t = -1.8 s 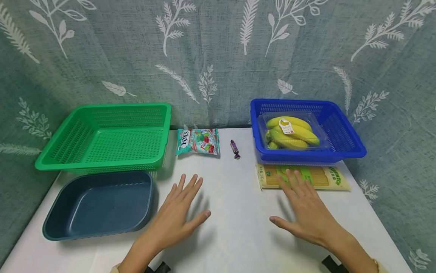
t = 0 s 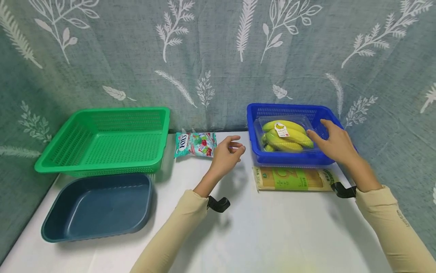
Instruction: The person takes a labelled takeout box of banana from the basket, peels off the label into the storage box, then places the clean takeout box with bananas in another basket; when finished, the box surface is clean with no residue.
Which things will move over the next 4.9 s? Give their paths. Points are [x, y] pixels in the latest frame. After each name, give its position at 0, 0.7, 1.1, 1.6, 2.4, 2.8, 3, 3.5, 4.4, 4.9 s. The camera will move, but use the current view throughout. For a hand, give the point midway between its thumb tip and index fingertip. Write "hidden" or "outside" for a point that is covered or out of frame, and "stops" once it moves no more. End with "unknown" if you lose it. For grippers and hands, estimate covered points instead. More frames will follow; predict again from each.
clear plastic box of bananas: [287, 136] [287, 136] [287, 136] [287, 136] [289, 132] [293, 129] [293, 128] [294, 126] [289, 127] [282, 128]
white banana label sticker: [282, 130] [282, 130] [282, 130] [281, 130] [283, 126] [286, 121] [287, 121] [288, 118] [283, 118] [275, 121]
left hand: [237, 142] [246, 132] [246, 133] [246, 134] [246, 134] [246, 134] [246, 134] [246, 134] [243, 118] [242, 120]
right hand: [308, 125] [307, 123] [301, 134] [298, 136] [304, 127] [307, 124] [308, 122] [311, 119] [312, 116] [305, 117]

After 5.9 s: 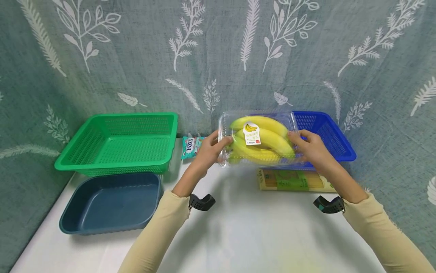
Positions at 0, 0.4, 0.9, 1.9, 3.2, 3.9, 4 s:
clear plastic box of bananas: [260, 140] [252, 148] [240, 161] [221, 185] [216, 188] stops
white banana label sticker: [252, 133] [244, 143] [232, 158] [213, 181] [208, 184] stops
left hand: [221, 132] [218, 143] [205, 156] [187, 180] [183, 185] stops
right hand: [282, 135] [275, 144] [263, 158] [242, 181] [239, 168] [212, 173] [210, 174]

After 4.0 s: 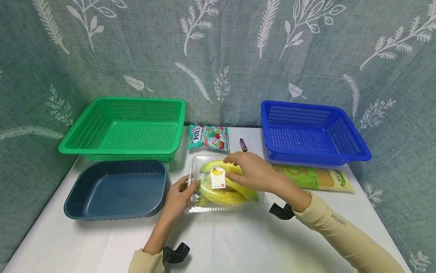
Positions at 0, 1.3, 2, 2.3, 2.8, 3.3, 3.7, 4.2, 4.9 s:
right hand: [219, 168] [213, 171] [212, 170] [213, 171] [212, 173] [215, 175] [214, 175] [214, 177] [213, 174]

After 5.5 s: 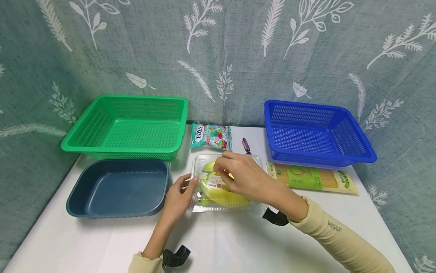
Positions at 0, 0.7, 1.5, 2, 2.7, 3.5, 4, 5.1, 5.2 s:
white banana label sticker: [215, 181] [204, 182] [188, 185] [178, 186] [161, 187] [141, 190] [137, 192] [148, 192] [149, 191]
left hand: [190, 175] [138, 184] [68, 190] [63, 196] stops
right hand: [213, 173] [204, 174] [186, 178] [177, 178] [159, 178] [141, 180] [136, 180] stops

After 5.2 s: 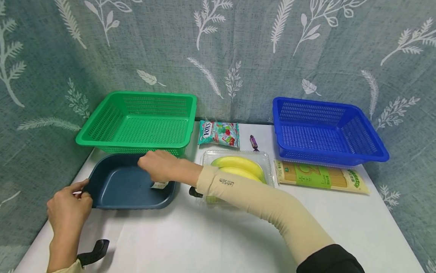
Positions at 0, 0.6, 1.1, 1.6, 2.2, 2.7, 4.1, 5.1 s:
clear plastic box of bananas: [236, 175] [236, 175] [236, 175] [236, 175] [236, 175] [236, 175] [239, 176] [223, 159]
left hand: [80, 188] [84, 181] [112, 165] [154, 165] [173, 163] [191, 165] [203, 171] [181, 156]
right hand: [146, 172] [157, 169] [172, 167] [206, 154] [246, 151] [264, 162] [260, 175] [250, 158]

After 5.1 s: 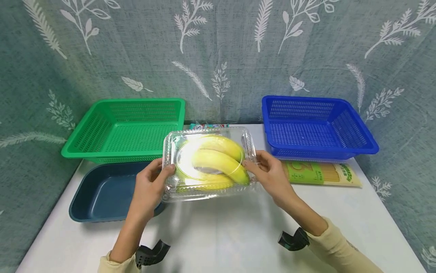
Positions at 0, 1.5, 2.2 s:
clear plastic box of bananas: [209, 163] [156, 127] [143, 116]
left hand: [168, 162] [107, 125] [98, 113]
right hand: [239, 159] [192, 114] [174, 105]

